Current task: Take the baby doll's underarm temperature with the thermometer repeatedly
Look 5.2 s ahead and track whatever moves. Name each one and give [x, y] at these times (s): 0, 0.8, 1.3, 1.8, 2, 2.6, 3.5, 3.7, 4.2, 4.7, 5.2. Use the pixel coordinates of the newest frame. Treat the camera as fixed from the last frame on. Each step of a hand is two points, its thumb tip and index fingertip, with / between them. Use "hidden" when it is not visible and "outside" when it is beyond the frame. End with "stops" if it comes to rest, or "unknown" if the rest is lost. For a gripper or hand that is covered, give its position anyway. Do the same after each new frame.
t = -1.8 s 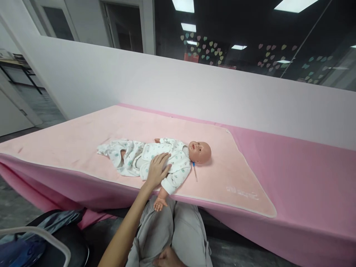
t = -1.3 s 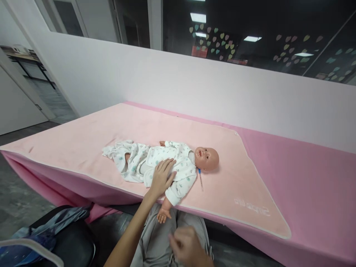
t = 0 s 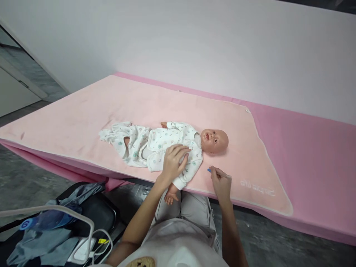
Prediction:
glass thermometer with blue end: [218, 174] [204, 168] [250, 136] [222, 141] [208, 144] [199, 165] [209, 167] [208, 161] stops
left hand: [187, 155]/[191, 150] [188, 152]/[190, 142] [183, 160]/[184, 147] [183, 160]/[184, 146] [183, 160]/[183, 147] [183, 160]/[184, 147] [190, 143]/[192, 142] [190, 144]/[192, 143] [187, 145]/[189, 143] stops
right hand: [213, 167]/[209, 171] [241, 153]/[225, 171] [208, 127]/[203, 137] unknown

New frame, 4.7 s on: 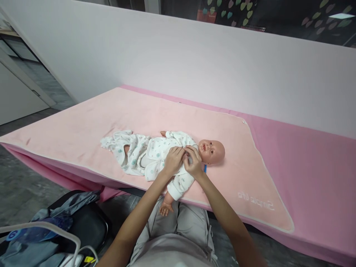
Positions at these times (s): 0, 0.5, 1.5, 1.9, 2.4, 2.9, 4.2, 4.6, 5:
left hand: [186, 154]/[187, 153] [184, 153]/[185, 152] [174, 159]/[176, 159] [173, 157]/[175, 156] [170, 158]/[172, 155] [160, 161]/[163, 159] [161, 159]/[163, 157] [163, 159]/[160, 159] [164, 154]/[166, 150]
right hand: [187, 157]/[183, 149] [188, 158]/[184, 151] [181, 160]/[179, 159] [182, 159]/[180, 159] [184, 158]/[183, 158] [184, 157]/[182, 157] [183, 157]/[181, 157] [187, 157]/[185, 156] [201, 183]/[205, 183]

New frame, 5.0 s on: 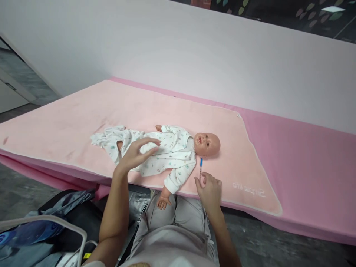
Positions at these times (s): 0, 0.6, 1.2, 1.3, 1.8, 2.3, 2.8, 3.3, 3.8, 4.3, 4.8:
left hand: [159, 149]/[162, 144] [173, 136]/[176, 139] [177, 141]/[177, 143] [176, 138]/[176, 140] [174, 126]/[173, 123] [178, 130]/[174, 129] [178, 131]/[173, 133] stops
right hand: [198, 176]/[201, 176] [216, 177]/[215, 176] [182, 135]/[180, 134] [182, 136]/[181, 135] [180, 139]/[178, 143] [191, 145]/[192, 149] [197, 129]/[206, 136] [200, 127]/[199, 133] stops

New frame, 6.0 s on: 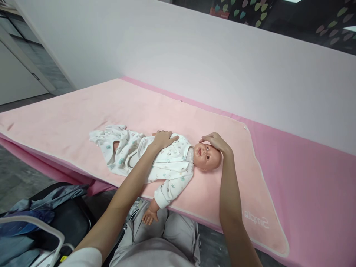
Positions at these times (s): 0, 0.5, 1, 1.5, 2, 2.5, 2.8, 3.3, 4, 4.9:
glass thermometer with blue end: hidden hidden hidden hidden hidden hidden [194, 140] [177, 135] stops
left hand: [178, 137]/[172, 139] [178, 137]/[172, 138] [183, 151]/[187, 141] [182, 142]/[181, 136] [178, 137]/[180, 134] [177, 136]/[179, 134] [177, 138]/[179, 141] [161, 134]/[162, 138] [164, 131]/[162, 132] [160, 134]/[162, 135]
right hand: [202, 139]/[200, 144] [202, 139]/[200, 145] [202, 137]/[200, 142] [193, 144]/[190, 146] [186, 143]/[183, 146] [188, 142]/[185, 146] [200, 137]/[197, 143] [195, 138]/[190, 137] [197, 140]/[190, 136] [196, 137]/[193, 141]

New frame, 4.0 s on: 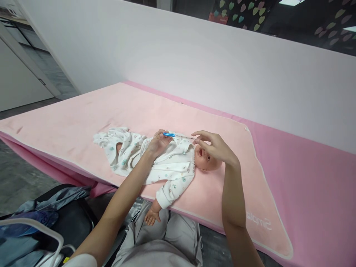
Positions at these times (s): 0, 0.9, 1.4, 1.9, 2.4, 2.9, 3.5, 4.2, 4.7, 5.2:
glass thermometer with blue end: [179, 136] [178, 138] [174, 139] [205, 173] [202, 181] hidden hidden hidden hidden hidden
left hand: [165, 132]/[164, 134] [162, 136]/[164, 137] [160, 130]/[164, 137] [184, 151]/[185, 149] [185, 154]/[186, 152] [184, 150]/[185, 148] [186, 156]/[186, 155] [183, 161]/[186, 157] [182, 157]/[186, 154] [183, 158]/[187, 155]
right hand: [198, 141]/[191, 137] [197, 138]/[194, 142] [193, 138]/[190, 142] [220, 179]/[217, 178] [204, 195]/[204, 197] [188, 164]/[183, 162] stops

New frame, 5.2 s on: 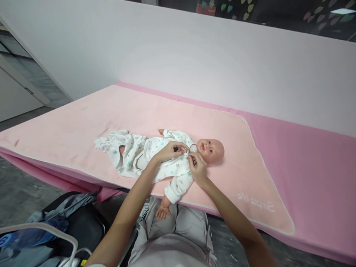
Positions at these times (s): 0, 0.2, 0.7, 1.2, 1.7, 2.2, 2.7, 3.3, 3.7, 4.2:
left hand: [186, 153]/[189, 151] [187, 153]/[190, 152] [185, 150]/[187, 150] [176, 163]/[176, 154] [172, 160]/[174, 153] [173, 160]/[175, 155] [171, 157]/[175, 156] [170, 157]/[173, 157] [169, 157]/[174, 155] [160, 166]/[163, 156]
right hand: [191, 158]/[187, 156] [188, 159]/[187, 155] [191, 157]/[186, 154] [185, 160]/[180, 155] [176, 157]/[173, 157] [177, 158]/[175, 158] [177, 157]/[173, 157] [175, 158]/[173, 156] [172, 159]/[171, 154] [169, 161]/[164, 156]

